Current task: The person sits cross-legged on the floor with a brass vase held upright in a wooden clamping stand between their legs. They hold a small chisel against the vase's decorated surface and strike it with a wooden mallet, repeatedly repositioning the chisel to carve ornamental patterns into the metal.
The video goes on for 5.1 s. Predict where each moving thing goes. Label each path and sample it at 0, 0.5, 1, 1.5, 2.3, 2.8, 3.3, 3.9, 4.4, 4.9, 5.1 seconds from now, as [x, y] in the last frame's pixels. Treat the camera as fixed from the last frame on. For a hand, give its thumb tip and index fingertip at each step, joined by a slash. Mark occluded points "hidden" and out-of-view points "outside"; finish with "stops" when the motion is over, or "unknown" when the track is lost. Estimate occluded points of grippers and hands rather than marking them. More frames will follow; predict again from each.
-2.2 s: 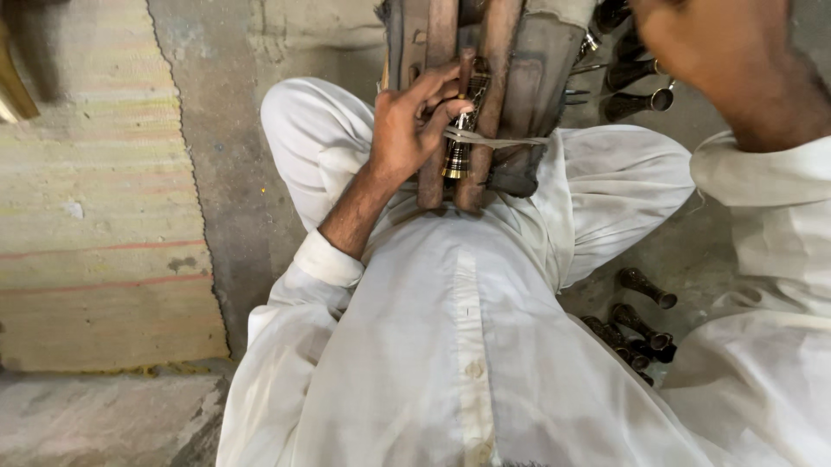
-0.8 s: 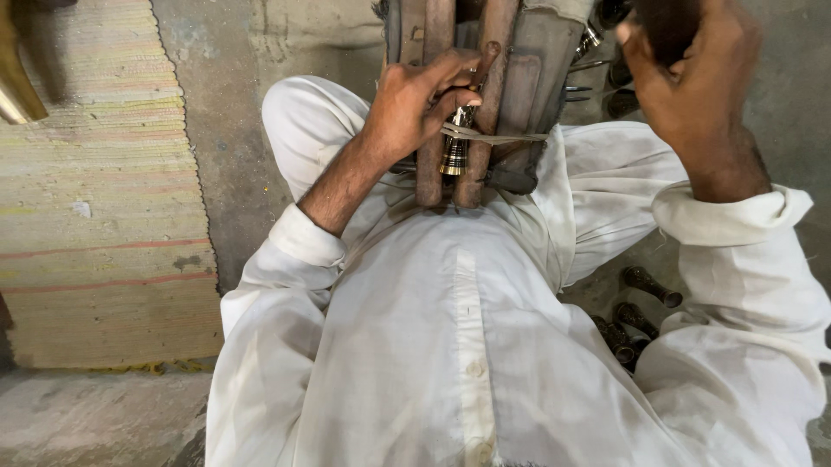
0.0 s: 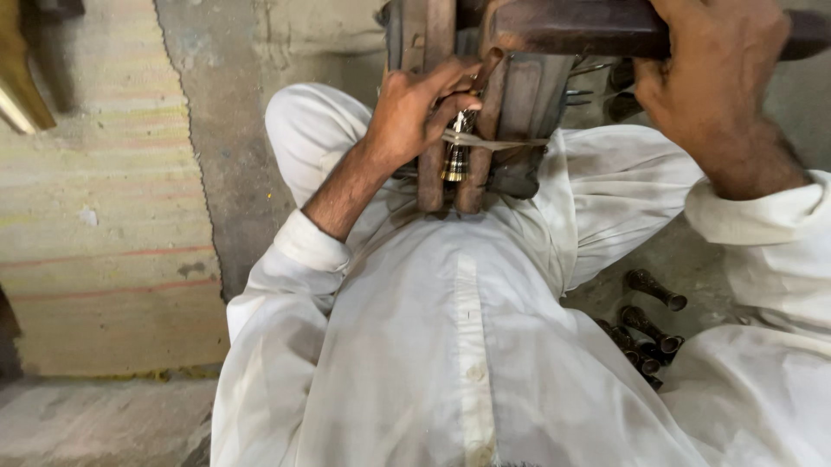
small chisel: [484, 74] [473, 68] [475, 66] [477, 63] [480, 64] [477, 62] [464, 48] [476, 58] [478, 63] [438, 46] [400, 43]
dark wooden mallet stick: [649, 29] [663, 35] [634, 24] [641, 13] [678, 16] [629, 15] [646, 20] [653, 16] [650, 13] [647, 31] [553, 27]
left hand: [476, 101]/[477, 58] [473, 96]/[470, 53] [475, 97]/[466, 54] [473, 94]/[470, 53] [472, 95]/[469, 54] [475, 93]/[466, 52] [465, 79]/[460, 42] [470, 88]/[469, 47] [473, 87]/[472, 44] [448, 64]/[440, 36] [420, 71]/[407, 40]
right hand: [656, 48]/[661, 17] [664, 55]/[658, 24] [663, 43]/[666, 25] [665, 39]/[673, 20] [651, 34]/[666, 20] [653, 30]/[669, 18] [628, 43]/[651, 18] [668, 46]/[664, 10] [669, 36]/[688, 2] [626, 47]/[657, 23] [514, 69]/[541, 41]

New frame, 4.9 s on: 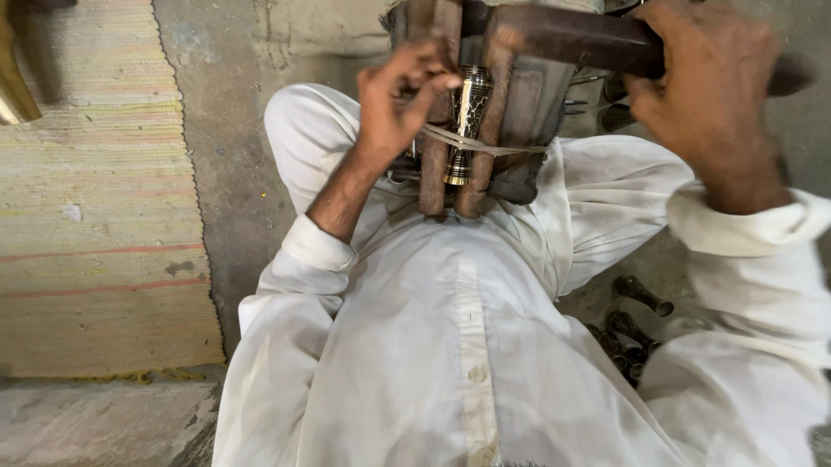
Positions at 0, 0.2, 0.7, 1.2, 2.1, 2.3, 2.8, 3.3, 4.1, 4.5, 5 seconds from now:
small chisel: [441, 54] [404, 50] [405, 69] [499, 71] [506, 68] [507, 67] [507, 68] [506, 70] [490, 65] stops
dark wooden mallet stick: [643, 49] [554, 41] [491, 47] [573, 62] [664, 47] [669, 46] [658, 47] [659, 66] [657, 30] [694, 29] [708, 26]
left hand: [450, 73]/[444, 45] [422, 78]/[411, 47] [421, 96]/[411, 61] [490, 99]/[499, 57] [495, 94]/[501, 56] [494, 94]/[497, 56] [494, 97]/[500, 55] [494, 96]/[503, 56] [483, 94]/[487, 53] [480, 94]/[488, 53] [475, 93]/[484, 54]
right hand: [622, 63]/[652, 42] [516, 80]/[543, 54] [471, 94]/[474, 74] [557, 113]/[563, 79] [646, 84]/[655, 49] [648, 79]/[662, 53] [646, 81]/[673, 40] [662, 85]/[673, 56] [671, 62]/[664, 22] [673, 63]/[668, 25] [693, 62]/[669, 18]

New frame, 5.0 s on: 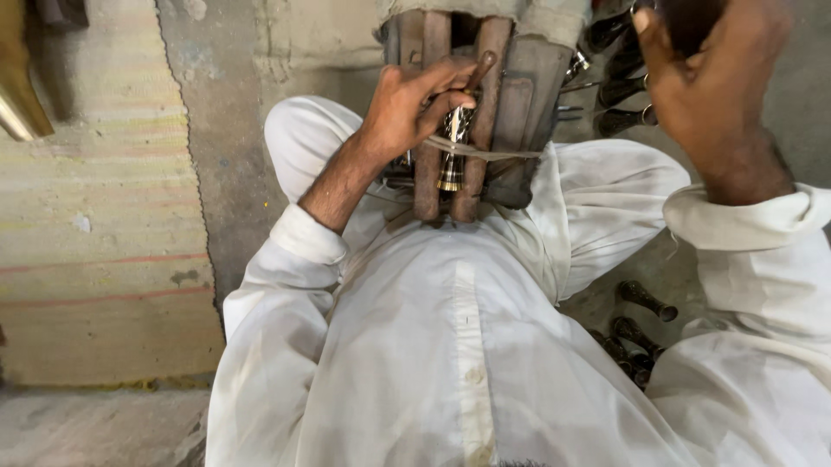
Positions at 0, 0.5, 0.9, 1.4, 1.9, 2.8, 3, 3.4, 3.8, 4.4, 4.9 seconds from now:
small chisel: [478, 74] [476, 77] [470, 83] [467, 85] [406, 46] [482, 63] [480, 63] [480, 64] [482, 64] stops
dark wooden mallet stick: [691, 23] [679, 25] [637, 22] [640, 12] [596, 47] [570, 132] [581, 84] [584, 63] [620, 43] [629, 34] [625, 37]
left hand: [467, 97]/[474, 59] [460, 95]/[469, 63] [457, 99]/[467, 67] [438, 89]/[460, 70] [420, 69]/[412, 45] [480, 95]/[478, 54] [478, 94]/[474, 52] [479, 97]/[474, 55] [479, 95]/[471, 57] [480, 94]/[475, 53] [480, 96]/[479, 58]
right hand: [679, 59]/[651, 16] [643, 41]/[651, 25] [653, 47]/[646, 23] [664, 61]/[647, 36] [592, 89]/[625, 47] [547, 160]/[552, 137] [558, 134]/[571, 114] [570, 93]/[597, 77] [631, 64]/[635, 37] [618, 61]/[635, 29] [624, 62]/[640, 37]

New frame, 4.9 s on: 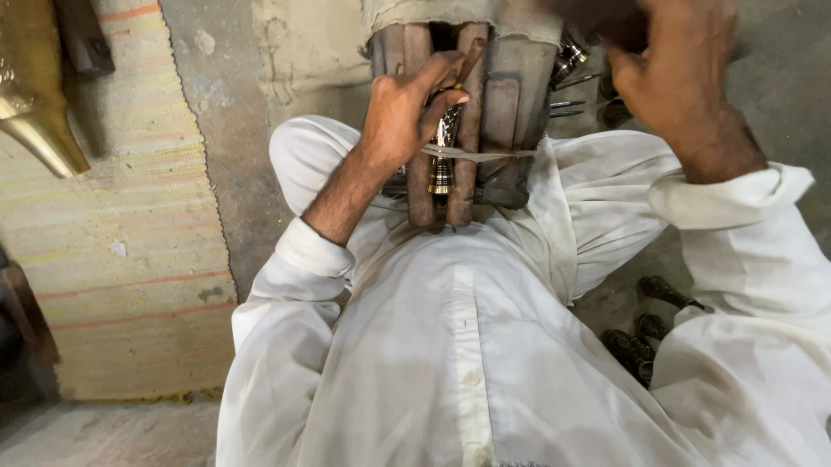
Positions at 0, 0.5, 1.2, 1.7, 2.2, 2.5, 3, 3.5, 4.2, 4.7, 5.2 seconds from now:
small chisel: [469, 64] [456, 71] [468, 74] [469, 77] [470, 79] [467, 70] [444, 76] [446, 81] [444, 85] [441, 78] [404, 63]
dark wooden mallet stick: [608, 19] [600, 54] [602, 45] [617, 45] [627, 28] [625, 24] [589, 41] [585, 14] [587, 9] [595, 2] [601, 36]
left hand: [465, 96]/[458, 58] [457, 101]/[451, 62] [464, 102]/[464, 65] [463, 103]/[465, 64] [456, 101]/[464, 64] [456, 96]/[462, 58] [436, 96]/[440, 62] [437, 96]/[440, 67] [426, 95]/[440, 72] [434, 95]/[438, 63] [427, 81]/[407, 54]
right hand: [610, 45]/[622, 18] [597, 75]/[612, 48] [615, 61]/[616, 37] [621, 60]/[625, 31] [643, 69]/[646, 43] [655, 67]/[649, 38] [584, 63]/[599, 36] [607, 24]/outside [620, 17]/outside [632, 23]/outside [603, 59]/[611, 31]

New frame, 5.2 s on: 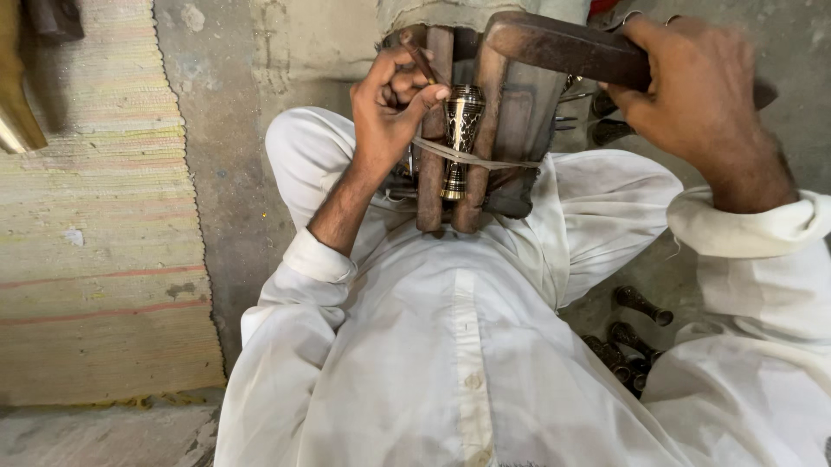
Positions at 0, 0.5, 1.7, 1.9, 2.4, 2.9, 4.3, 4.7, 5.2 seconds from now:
small chisel: [423, 66] [463, 82] [463, 94] [464, 89] [464, 92] [462, 87] [474, 90] [481, 88] [459, 81]
dark wooden mallet stick: [617, 62] [596, 81] [590, 51] [610, 40] [593, 49] [613, 53] [641, 55] [617, 53] [635, 70]
left hand: [444, 87]/[427, 57] [472, 106]/[458, 72] [468, 109]/[450, 86] [469, 110]/[451, 89] [468, 110]/[453, 82] [466, 106]/[452, 79] [471, 114]/[464, 81] [474, 114]/[472, 82] [464, 100]/[459, 70]
right hand: [617, 84]/[628, 58] [592, 99]/[602, 77] [614, 60]/[624, 54] [622, 59]/[632, 52] [624, 63]/[630, 52] [638, 78]/[634, 57] [616, 77]/[631, 66] [628, 79]/[634, 56] [638, 84]/[629, 68]

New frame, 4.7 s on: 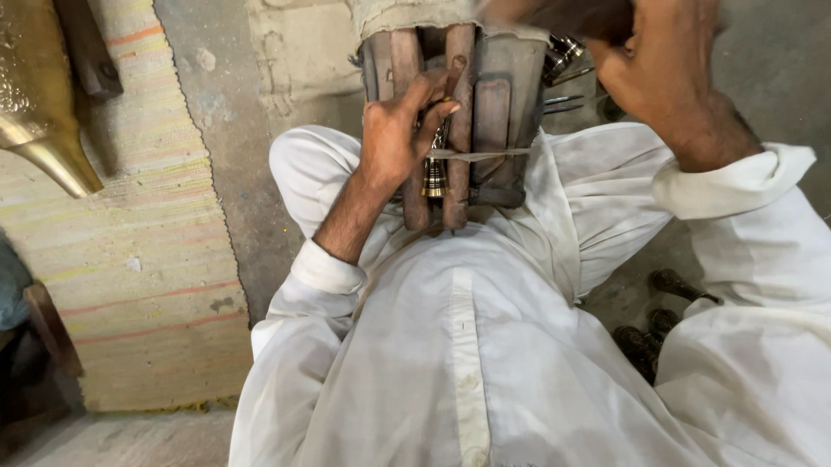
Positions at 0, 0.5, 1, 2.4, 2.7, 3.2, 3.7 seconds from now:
small chisel: [453, 78] [430, 74] [456, 81] [466, 83] [464, 80] stops
dark wooden mallet stick: [591, 16] [613, 31] [584, 33] [588, 43] [600, 52] [576, 67] [594, 33]
left hand: [451, 105]/[442, 73] [440, 92]/[427, 63] [454, 114]/[447, 74] [460, 115]/[455, 78] [459, 112]/[455, 72] [450, 108]/[448, 67] [456, 107]/[452, 66]
right hand: [609, 42]/[609, 16] [621, 45]/[604, 30] [578, 57]/[592, 41] [594, 63]/[598, 29] [614, 64]/[606, 43] [579, 89]/[591, 68] [600, 55]/[602, 26]

